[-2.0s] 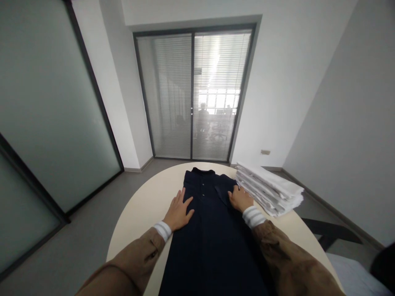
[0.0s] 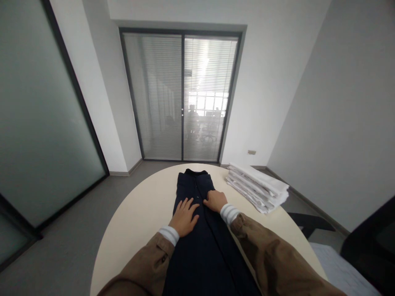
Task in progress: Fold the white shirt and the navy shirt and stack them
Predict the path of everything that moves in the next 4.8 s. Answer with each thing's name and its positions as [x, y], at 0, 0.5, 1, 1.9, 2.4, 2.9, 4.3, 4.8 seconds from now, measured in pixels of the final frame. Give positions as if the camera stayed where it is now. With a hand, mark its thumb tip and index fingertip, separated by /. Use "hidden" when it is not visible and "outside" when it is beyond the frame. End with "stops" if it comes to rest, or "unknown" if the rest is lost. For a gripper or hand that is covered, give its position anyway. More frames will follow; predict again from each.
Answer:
navy shirt: [202, 234] [202, 234] [202, 234] [208, 232] [212, 243] [213, 242] [208, 240] [207, 237]
left hand: [197, 216]/[199, 206] [198, 216]/[200, 212] [204, 225]/[209, 210] [207, 211]/[211, 202] [216, 237]/[224, 222] [211, 224]/[216, 222] outside [202, 236]/[202, 216]
right hand: [205, 200]/[208, 199] [204, 199]/[207, 199] [206, 194]/[205, 196] [218, 211]/[220, 214] [222, 211]/[215, 210] [221, 217]/[216, 213] [222, 219]/[217, 213] [218, 246]/[208, 217]

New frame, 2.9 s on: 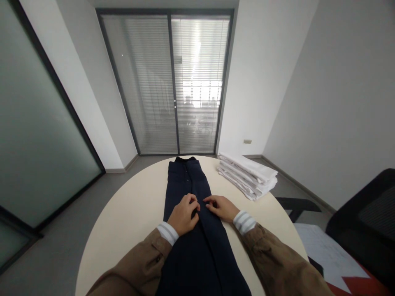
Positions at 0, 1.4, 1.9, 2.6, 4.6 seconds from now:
navy shirt: [197, 230] [192, 228] [193, 225] [186, 221] [190, 211]
left hand: [196, 214]/[200, 211] outside [188, 225]/[189, 206] [171, 192]/[171, 186] [174, 171]/[176, 172]
right hand: [207, 206]/[203, 202] [208, 208]/[204, 202] [202, 233]/[194, 207] [197, 239]/[189, 214] [197, 172]/[196, 172]

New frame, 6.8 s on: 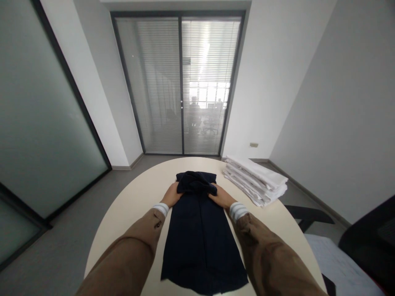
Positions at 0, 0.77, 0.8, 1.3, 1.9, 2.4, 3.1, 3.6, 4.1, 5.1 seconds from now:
navy shirt: [200, 224] [200, 232] [200, 233] [201, 235] [200, 230] [199, 227] [200, 226] [201, 232] [200, 213] [202, 206]
left hand: [186, 189]/[187, 186] [175, 225]/[184, 222] [174, 229]/[185, 226] [174, 245]/[185, 226] [179, 183]/[178, 180] [181, 187]/[178, 176] [180, 194]/[179, 187] [179, 203]/[180, 198] [182, 194]/[183, 186] [191, 216]/[191, 198]
right hand: [209, 194]/[208, 192] [232, 234]/[212, 219] [234, 239]/[212, 224] [240, 246]/[218, 235] [215, 181]/[214, 177] [213, 187]/[210, 180] [213, 198]/[215, 185] [218, 211]/[212, 200] [213, 200]/[209, 193] [216, 205]/[214, 197]

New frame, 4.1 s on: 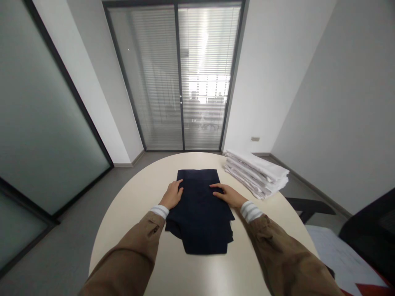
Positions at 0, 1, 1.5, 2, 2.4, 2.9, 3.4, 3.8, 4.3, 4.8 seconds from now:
navy shirt: [200, 207] [202, 200] [203, 198] [202, 197] [202, 196] [202, 198] [202, 197] stops
left hand: [182, 189]/[183, 182] [192, 210]/[191, 193] [186, 202]/[181, 192] [196, 226]/[197, 207] [194, 222]/[198, 208] [178, 208]/[188, 205] [176, 201]/[186, 197] [174, 200]/[179, 206] [191, 205]/[183, 188] [189, 204]/[188, 186]
right hand: [213, 194]/[209, 188] [216, 199]/[214, 191] [227, 206]/[220, 200] [230, 211]/[215, 205] [227, 202]/[217, 197] [231, 211]/[214, 201] [230, 210]/[216, 201] [230, 199]/[223, 204] [218, 209]/[214, 194] [222, 201]/[217, 195]

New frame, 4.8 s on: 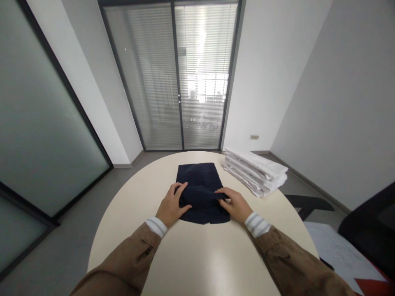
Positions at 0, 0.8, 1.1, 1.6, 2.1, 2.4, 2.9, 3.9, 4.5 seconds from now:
navy shirt: [200, 193] [200, 194] [199, 193] [200, 193] [200, 193] [199, 193] [198, 192] [199, 194] [200, 203]
left hand: [188, 203]/[186, 185] [177, 200]/[189, 192] [176, 200]/[187, 195] [187, 212]/[194, 190] [179, 196]/[183, 199] [178, 194]/[181, 199] [184, 203]/[188, 198] [188, 224]/[190, 222] [195, 219]/[195, 225]
right hand: [220, 199]/[215, 193] [218, 201]/[216, 196] [213, 203]/[213, 197] [214, 197]/[215, 194] [214, 197]/[210, 189] [208, 200]/[205, 200] [211, 208]/[199, 203] [209, 223]/[200, 220] [209, 234]/[207, 235]

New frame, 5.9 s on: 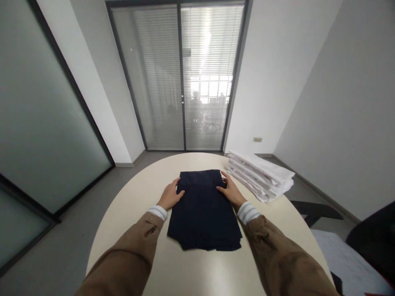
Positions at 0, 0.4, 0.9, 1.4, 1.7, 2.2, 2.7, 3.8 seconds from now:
navy shirt: [202, 210] [203, 210] [204, 209] [205, 210] [205, 208] [204, 213] [203, 206] [205, 218]
left hand: [183, 191]/[181, 178] [184, 191]/[182, 177] [189, 188]/[186, 177] [188, 191]/[185, 174] [189, 192]/[189, 181] [183, 200]/[188, 188] [184, 195]/[184, 184] [179, 198]/[178, 195]
right hand: [216, 185]/[221, 170] [214, 178]/[223, 172] [216, 180]/[215, 175] [223, 172]/[221, 172] [221, 173]/[226, 165] [220, 196]/[219, 187] [223, 192]/[219, 184] [226, 200]/[225, 198]

